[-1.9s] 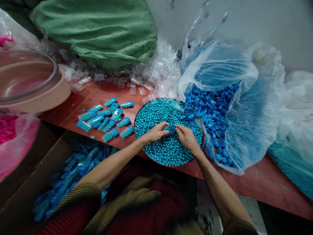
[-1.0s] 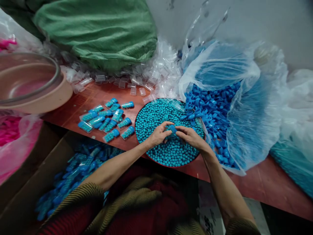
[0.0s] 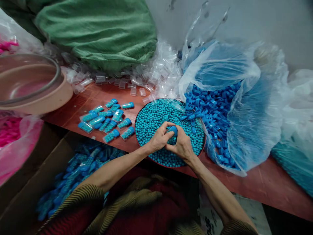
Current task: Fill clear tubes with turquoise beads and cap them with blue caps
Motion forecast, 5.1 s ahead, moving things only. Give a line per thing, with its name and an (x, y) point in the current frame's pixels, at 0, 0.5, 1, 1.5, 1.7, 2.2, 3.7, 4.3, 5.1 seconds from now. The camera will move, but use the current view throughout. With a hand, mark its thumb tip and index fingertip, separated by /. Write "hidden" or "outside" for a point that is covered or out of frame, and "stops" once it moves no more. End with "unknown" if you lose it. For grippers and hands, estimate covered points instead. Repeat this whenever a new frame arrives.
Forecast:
clear bead tube: (172, 137) (137, 119) (126, 112) stops
blue cap: (174, 131) (141, 117) (135, 113) stops
clear bead tube: hidden (166, 120) (164, 119) (167, 124) (165, 127) (167, 129) stops
blue cap: hidden hidden hidden hidden (184, 114) (180, 118) (174, 132) (170, 125) (169, 126)
left hand: (174, 132)/(175, 127) (142, 121)/(142, 113) (160, 122)/(163, 114) (170, 127)/(172, 125) (171, 126)/(170, 125) (171, 126)/(172, 126) (170, 131)/(170, 127) (172, 129)/(173, 120) (171, 128)/(172, 123)
right hand: (163, 140)/(172, 126) (166, 134)/(167, 122) (167, 123)/(166, 120) (182, 116)/(184, 116) (183, 115)/(186, 115) (179, 119)/(182, 115) (176, 135)/(173, 129) (174, 128)/(169, 124) (172, 130)/(167, 128)

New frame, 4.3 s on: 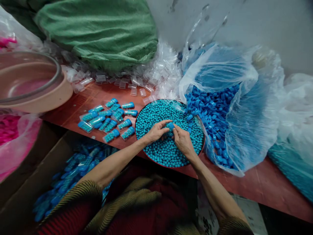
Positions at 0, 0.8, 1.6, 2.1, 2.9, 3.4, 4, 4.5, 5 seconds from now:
clear bead tube: (167, 129) (167, 130) (170, 127) (171, 134) (125, 122) (120, 123) (115, 125) stops
blue cap: (171, 126) (169, 127) (171, 123) (173, 128) hidden hidden (121, 122) stops
left hand: (172, 129)/(173, 121) (171, 129)/(172, 123) (173, 128)/(174, 118) (175, 131)/(174, 126) (130, 120)/(132, 112) (130, 121)/(133, 117) (156, 105)/(152, 96) (170, 112)/(170, 103) (174, 110)/(170, 114)
right hand: (174, 129)/(169, 124) (172, 131)/(167, 128) (167, 134)/(172, 120) (164, 138)/(172, 123) (168, 136)/(169, 126) (161, 160)/(158, 147) (171, 116)/(171, 108) (178, 116)/(177, 111) (171, 120)/(170, 123)

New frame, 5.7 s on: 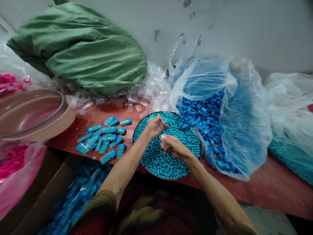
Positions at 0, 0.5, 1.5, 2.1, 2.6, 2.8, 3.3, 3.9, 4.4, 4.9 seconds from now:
clear bead tube: (162, 137) (166, 134) (162, 135) (165, 139) (164, 145) (164, 145) (164, 143) (165, 145) (165, 146) (168, 141)
left hand: (161, 113)/(160, 120) (157, 121)/(155, 116) (159, 128)/(160, 127) (161, 147)/(162, 139) (164, 151)/(165, 141) (164, 150)/(166, 136) (166, 151)/(166, 140) (166, 152)/(164, 130) (166, 150)/(164, 138) (169, 150)/(168, 127)
right hand: (164, 140)/(162, 145) (171, 132)/(170, 128) (160, 138)/(164, 139) (168, 143)/(168, 141) (168, 140)/(162, 138) (178, 135)/(176, 127) (173, 133)/(173, 131) (168, 125)/(165, 123) (170, 119)/(168, 117) (171, 134)/(165, 130)

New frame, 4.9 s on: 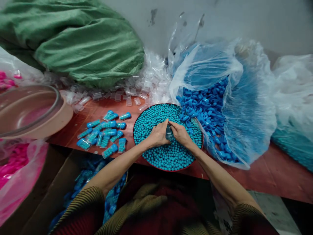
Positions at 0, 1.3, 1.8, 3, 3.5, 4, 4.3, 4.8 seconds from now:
clear bead tube: (169, 133) (171, 138) (172, 136) (155, 132) (156, 132) stops
left hand: (170, 142)/(168, 119) (173, 146)/(172, 122) (175, 142)/(173, 123) (155, 139)/(155, 124) (157, 139)/(156, 124) unknown
right hand: (171, 126)/(166, 123) (174, 121)/(171, 114) (178, 118)/(174, 113) (169, 119)/(166, 117) (171, 112)/(168, 118) (169, 114)/(164, 116) (159, 125)/(159, 118) (183, 114)/(186, 113)

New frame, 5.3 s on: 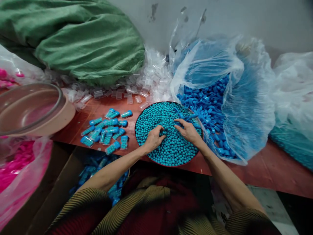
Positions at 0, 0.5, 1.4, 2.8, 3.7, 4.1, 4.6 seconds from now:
clear bead tube: (162, 133) (166, 134) (164, 131) (165, 137) stops
blue cap: (177, 124) (171, 134) (170, 132) (169, 137) stops
right hand: (175, 126)/(173, 120) (174, 135)/(169, 129) (173, 133)/(168, 129) (175, 138)/(171, 136) (172, 135)/(169, 134) (172, 139)/(169, 138) (174, 135)/(171, 128)

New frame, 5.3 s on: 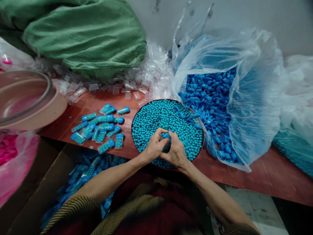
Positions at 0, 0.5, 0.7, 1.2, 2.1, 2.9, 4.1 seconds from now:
clear bead tube: (166, 144) (112, 130) (112, 133) stops
blue cap: (167, 137) (131, 131) (117, 128) stops
clear bead tube: (164, 121) (164, 121) (164, 121) (162, 127) (163, 128) (164, 134) (164, 143)
blue cap: hidden hidden (186, 116) (166, 128) (168, 126) (167, 132) (163, 136)
left hand: (170, 138)/(169, 134) (122, 125)/(122, 119) (152, 125)/(152, 121) (163, 129)/(164, 126) (167, 131)/(167, 124) (168, 132)/(169, 128) (167, 136)/(165, 134)
right hand: (157, 148)/(166, 129) (189, 119)/(187, 117) (188, 117)/(187, 120) (168, 131)/(165, 126) (170, 129)/(170, 131) (173, 135)/(170, 134) (156, 149)/(161, 129)

